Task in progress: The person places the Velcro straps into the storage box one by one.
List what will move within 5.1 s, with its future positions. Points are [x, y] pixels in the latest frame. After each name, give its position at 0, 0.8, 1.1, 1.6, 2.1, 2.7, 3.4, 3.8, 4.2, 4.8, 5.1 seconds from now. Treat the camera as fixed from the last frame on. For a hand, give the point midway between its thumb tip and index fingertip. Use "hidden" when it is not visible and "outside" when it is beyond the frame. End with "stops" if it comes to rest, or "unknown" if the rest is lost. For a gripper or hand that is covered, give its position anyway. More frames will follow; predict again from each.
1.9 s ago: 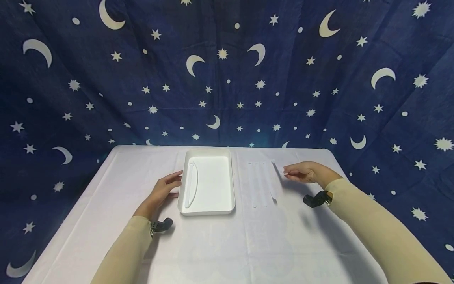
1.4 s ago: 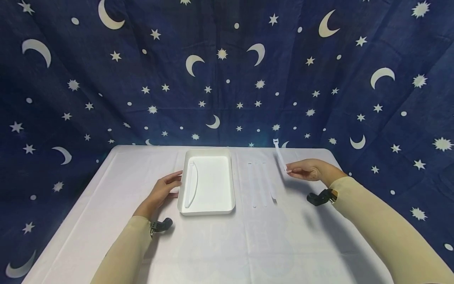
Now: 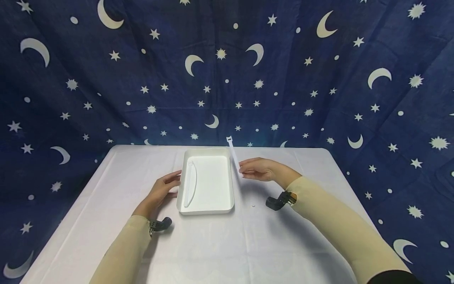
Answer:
white Velcro strap: [235, 157] [211, 169] [207, 174] [203, 178] [203, 179] [201, 180] stops
right hand: [241, 169] [215, 182] [210, 186] [204, 189] [203, 190] [203, 193] [204, 194] [209, 189] [240, 169] [275, 183] [275, 188]

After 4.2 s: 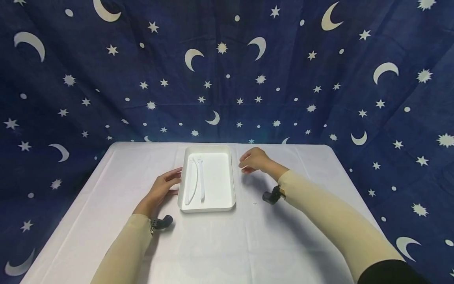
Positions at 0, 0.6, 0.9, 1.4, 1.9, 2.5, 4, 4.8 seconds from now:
white Velcro strap: [270, 179] [270, 179] [270, 179] [270, 179] [269, 181] [268, 181] [268, 177] [263, 168]
right hand: [241, 167] [277, 180] [277, 186] [275, 189] [275, 189] [275, 189] [272, 182] [268, 179]

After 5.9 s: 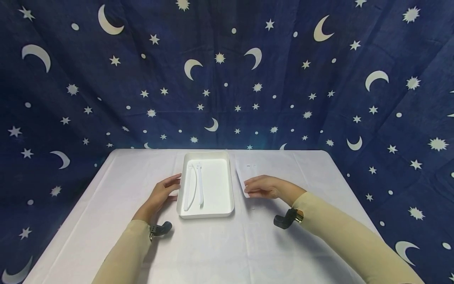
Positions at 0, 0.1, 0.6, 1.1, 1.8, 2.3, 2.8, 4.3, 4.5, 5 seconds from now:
white Velcro strap: [240, 178] [237, 179] [225, 178] [213, 178] [208, 179] [206, 182] [205, 184] stops
right hand: [247, 189] [243, 190] [229, 189] [216, 187] [209, 190] [208, 190] [207, 193] [257, 175] [263, 179] [265, 193]

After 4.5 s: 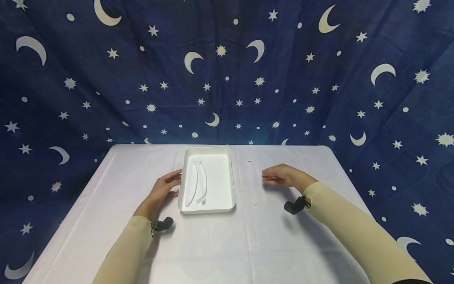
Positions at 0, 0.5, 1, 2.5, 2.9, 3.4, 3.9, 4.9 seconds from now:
right hand: [264, 175] [266, 189] [265, 192] [266, 191] [265, 191] [266, 189] [266, 188] [267, 179]

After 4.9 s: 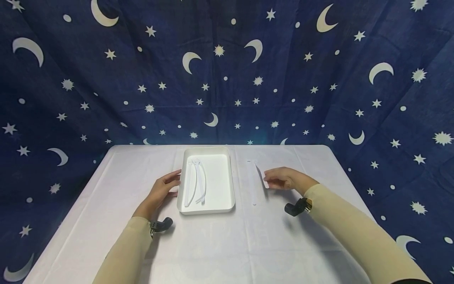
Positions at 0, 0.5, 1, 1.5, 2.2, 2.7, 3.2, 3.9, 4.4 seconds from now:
white Velcro strap: [262, 174] [259, 172] [248, 175] [236, 177] [221, 176] [214, 176] [210, 179] stops
right hand: [266, 179] [263, 177] [252, 179] [240, 180] [223, 181] [216, 181] [211, 185] [210, 188] [210, 190]

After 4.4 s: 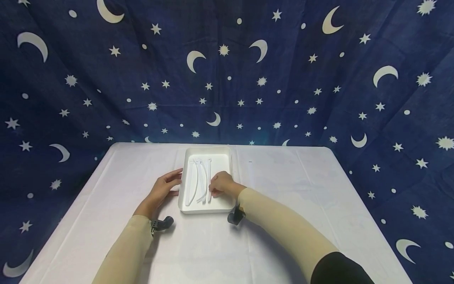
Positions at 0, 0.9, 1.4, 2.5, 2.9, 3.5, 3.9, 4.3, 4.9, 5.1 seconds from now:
right hand: [211, 189] [213, 189] [211, 188] [255, 174] [258, 187] [257, 192] [257, 191] stops

